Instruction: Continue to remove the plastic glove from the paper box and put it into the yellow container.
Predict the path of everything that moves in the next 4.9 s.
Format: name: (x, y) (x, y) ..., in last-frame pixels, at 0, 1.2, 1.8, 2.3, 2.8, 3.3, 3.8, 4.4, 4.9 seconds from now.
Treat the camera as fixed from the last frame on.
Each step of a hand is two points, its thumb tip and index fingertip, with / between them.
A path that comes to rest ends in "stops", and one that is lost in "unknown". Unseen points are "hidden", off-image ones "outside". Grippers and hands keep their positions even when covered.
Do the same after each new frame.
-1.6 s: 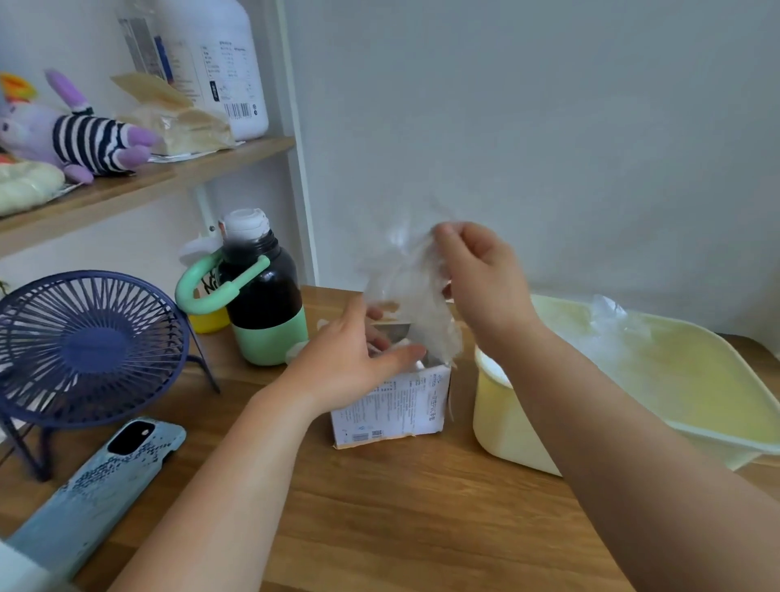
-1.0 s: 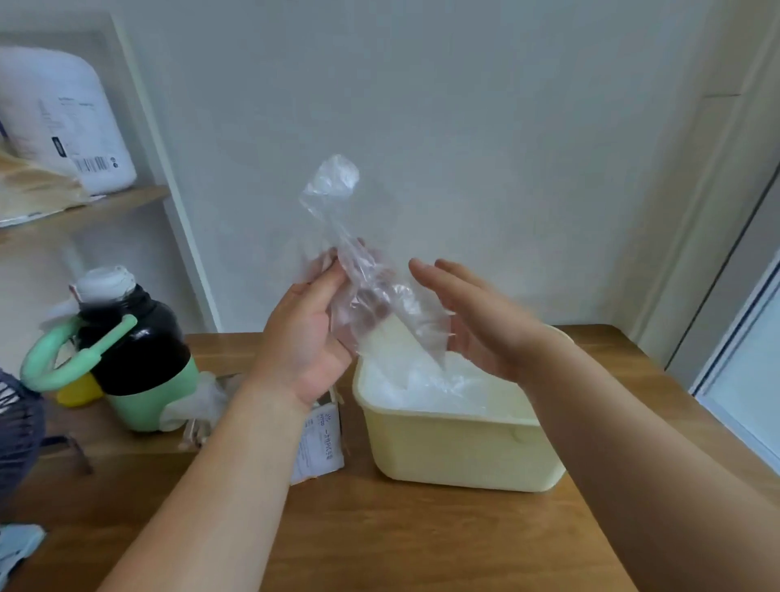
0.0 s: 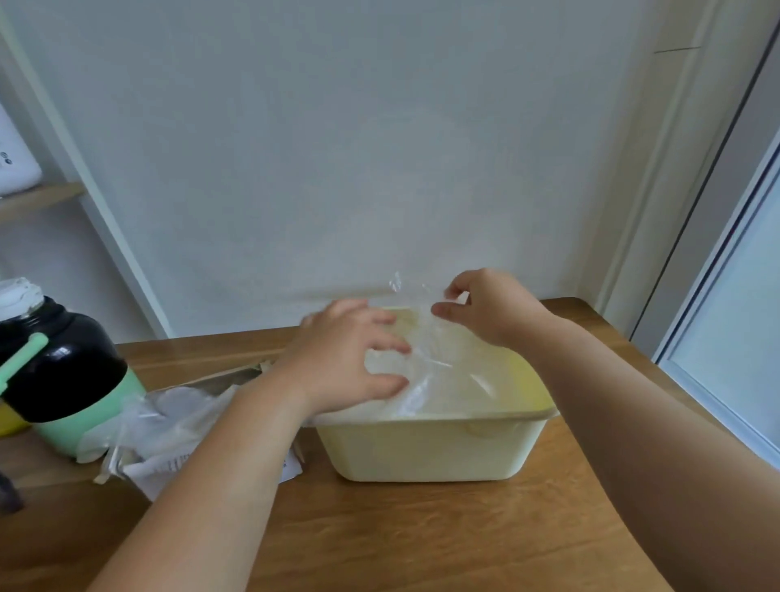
clear plastic glove: (420, 356) (425, 371) (405, 375) (366, 381) hidden hidden hidden hidden hidden
clear plastic glove: hidden hidden hidden hidden hidden (199, 402) (170, 398) (206, 353) (214, 256)
left hand: (418, 375)/(419, 341) (381, 403)/(405, 383) (380, 410)/(367, 386) (294, 329)/(308, 322) (197, 407)/(214, 422) (205, 369)/(202, 350) (152, 355)/(151, 330) (222, 372)/(208, 336) (189, 245)/(205, 238)
right hand: (430, 300)/(445, 289) (472, 417)/(474, 416) (447, 420)/(432, 376) (368, 321)/(360, 322) (237, 383)/(221, 387) (194, 405)/(215, 415) (188, 380)/(218, 364) (213, 281)/(237, 312) (252, 277)/(270, 301)

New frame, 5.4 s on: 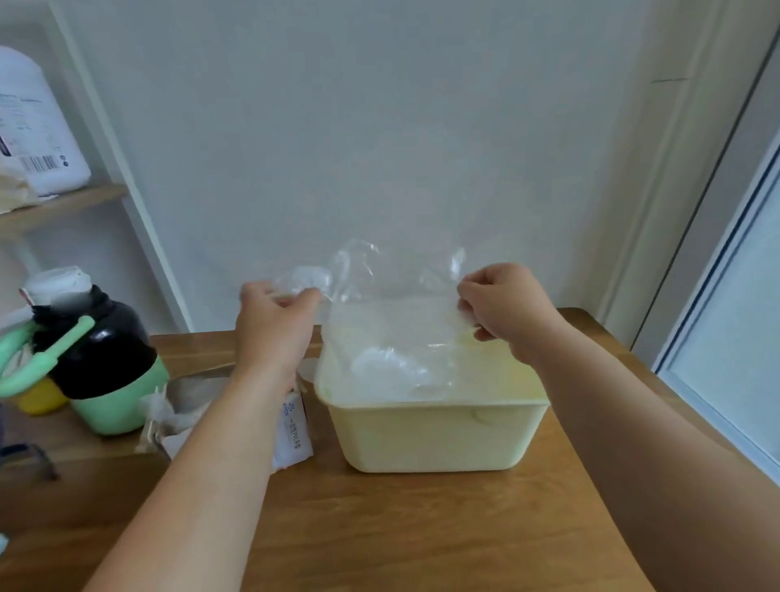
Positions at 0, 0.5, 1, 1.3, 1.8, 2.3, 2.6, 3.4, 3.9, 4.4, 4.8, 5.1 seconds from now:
clear plastic glove: (390, 311) (434, 359) (421, 370) (428, 370) (375, 379) (375, 379) (403, 356) (427, 369) (430, 368) (427, 371) (425, 371) (407, 368)
left hand: (316, 287)/(290, 285) (427, 385)/(424, 390) (403, 409)/(412, 415) (423, 352)/(425, 356) (325, 326)/(341, 329) (367, 338)/(364, 312) (429, 379)/(414, 406) (421, 362)/(401, 382) (418, 398)/(414, 370) (387, 400)/(393, 383) (387, 397)/(387, 387) (415, 385)/(414, 350)
right hand: (467, 289)/(454, 297) (515, 334)/(497, 305) (461, 416)/(449, 383) (445, 387)/(448, 353) (333, 349)/(353, 351) (364, 292)/(372, 312) (413, 321)/(417, 339) (455, 403)/(441, 351) (460, 416)/(445, 350) (464, 420)/(450, 354) (457, 409)/(450, 354) (440, 368)/(444, 334)

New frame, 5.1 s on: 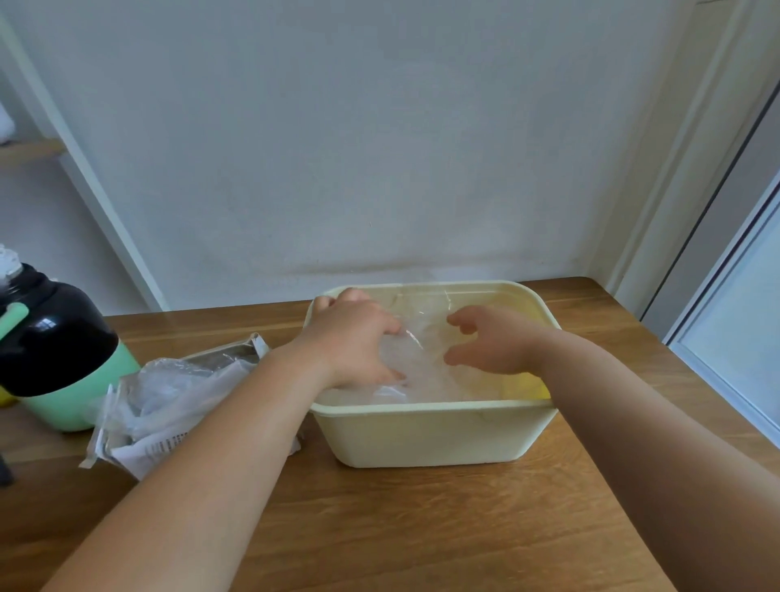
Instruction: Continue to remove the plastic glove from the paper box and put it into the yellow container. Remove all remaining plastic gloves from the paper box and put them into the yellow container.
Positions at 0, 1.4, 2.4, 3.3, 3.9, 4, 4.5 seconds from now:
clear plastic glove: hidden hidden (211, 393) (241, 276) (287, 270) (298, 255) (409, 300)
left hand: (412, 373)/(410, 332) (363, 334)/(360, 292) (202, 393)/(211, 380) (234, 371)/(222, 325) (295, 253)/(314, 239) (301, 244)/(313, 235) (360, 285)/(367, 286)
right hand: (440, 353)/(443, 312) (416, 320)/(414, 307) (231, 370)/(209, 366) (298, 228)/(293, 239) (366, 214)/(371, 229) (368, 246)/(368, 251) (475, 234)/(476, 247)

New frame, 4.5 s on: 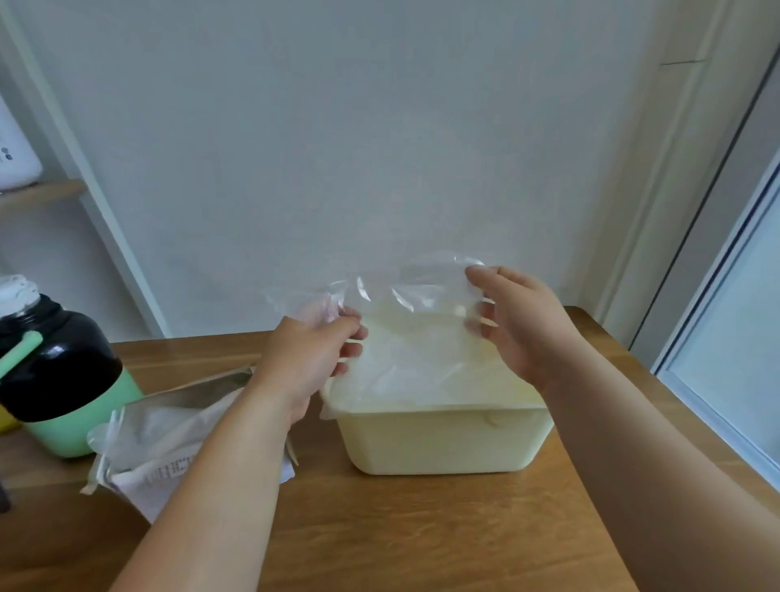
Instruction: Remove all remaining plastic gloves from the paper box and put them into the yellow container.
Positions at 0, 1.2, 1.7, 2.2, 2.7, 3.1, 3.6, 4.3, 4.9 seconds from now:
clear plastic glove: (400, 330) (422, 371) (430, 371) (428, 375) hidden hidden hidden hidden hidden
clear plastic glove: hidden hidden hidden hidden hidden (227, 420) (210, 388) (310, 304) (351, 380)
left hand: (355, 315)/(360, 316) (382, 368)/(389, 357) (415, 401)/(414, 365) (415, 352)/(417, 340) (237, 357)/(256, 344) (202, 419)/(215, 427) (209, 361)/(189, 328) (306, 315)/(308, 285) (375, 268)/(368, 287)
right hand: (461, 269)/(461, 280) (438, 404)/(436, 342) (444, 413)/(447, 355) (456, 374)/(474, 359) (306, 331)/(300, 325) (237, 386)/(214, 384) (228, 373)/(225, 388) (301, 290)/(312, 313) (369, 241)/(381, 207)

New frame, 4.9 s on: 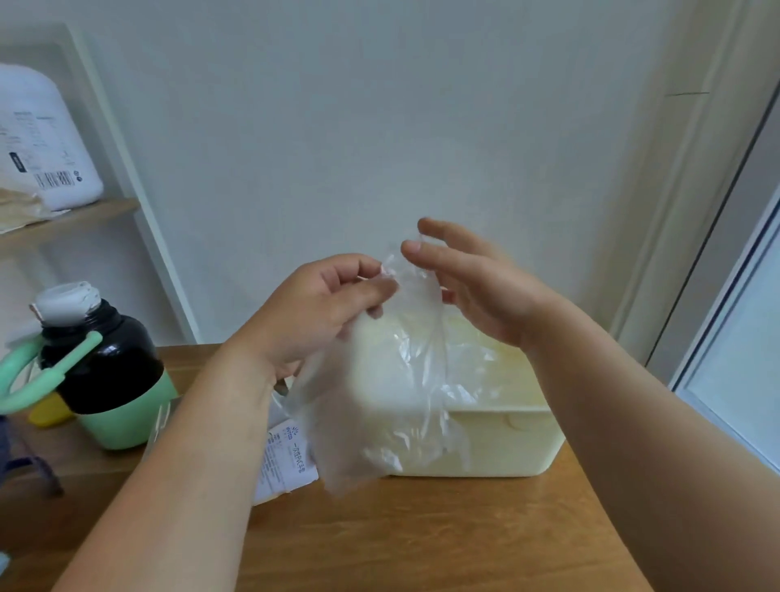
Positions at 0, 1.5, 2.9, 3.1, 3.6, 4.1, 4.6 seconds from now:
clear plastic glove: (380, 378) (419, 303) (468, 378) (460, 378) (452, 382) (445, 379) hidden
left hand: (403, 279)/(397, 296) (337, 251)/(344, 258) (463, 354)/(463, 376) (464, 391)/(454, 378) (417, 411)/(422, 387) (443, 346)/(443, 348) (278, 355)/(291, 346)
right hand: (400, 255)/(407, 226) (430, 261)/(424, 264) (464, 372)/(453, 351) (467, 417)/(460, 368) (486, 416)/(475, 385) (464, 366)/(475, 337) (323, 337)/(317, 330)

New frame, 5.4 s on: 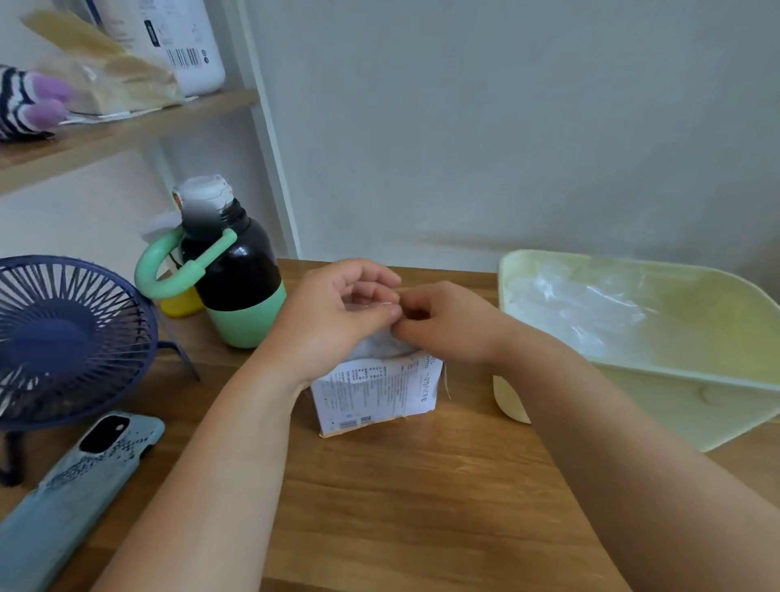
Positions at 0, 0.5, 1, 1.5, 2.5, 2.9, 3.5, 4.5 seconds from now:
clear plastic glove: (380, 336) (419, 263) (548, 271) (599, 226) (608, 239) (611, 305) (605, 327) (617, 318)
left hand: (402, 311)/(408, 283) (431, 330)/(396, 293) (554, 203)/(583, 211) (586, 163)/(584, 159) (549, 232)/(545, 223) (634, 175)/(595, 94) (583, 351)/(591, 331) (574, 332)/(591, 320)
right hand: (392, 321)/(401, 337) (449, 229)/(451, 236) (587, 179)/(626, 216) outside/(652, 191) (699, 205)/(706, 216) (695, 264)/(696, 277) (626, 336)/(612, 297) (692, 364)/(659, 333)

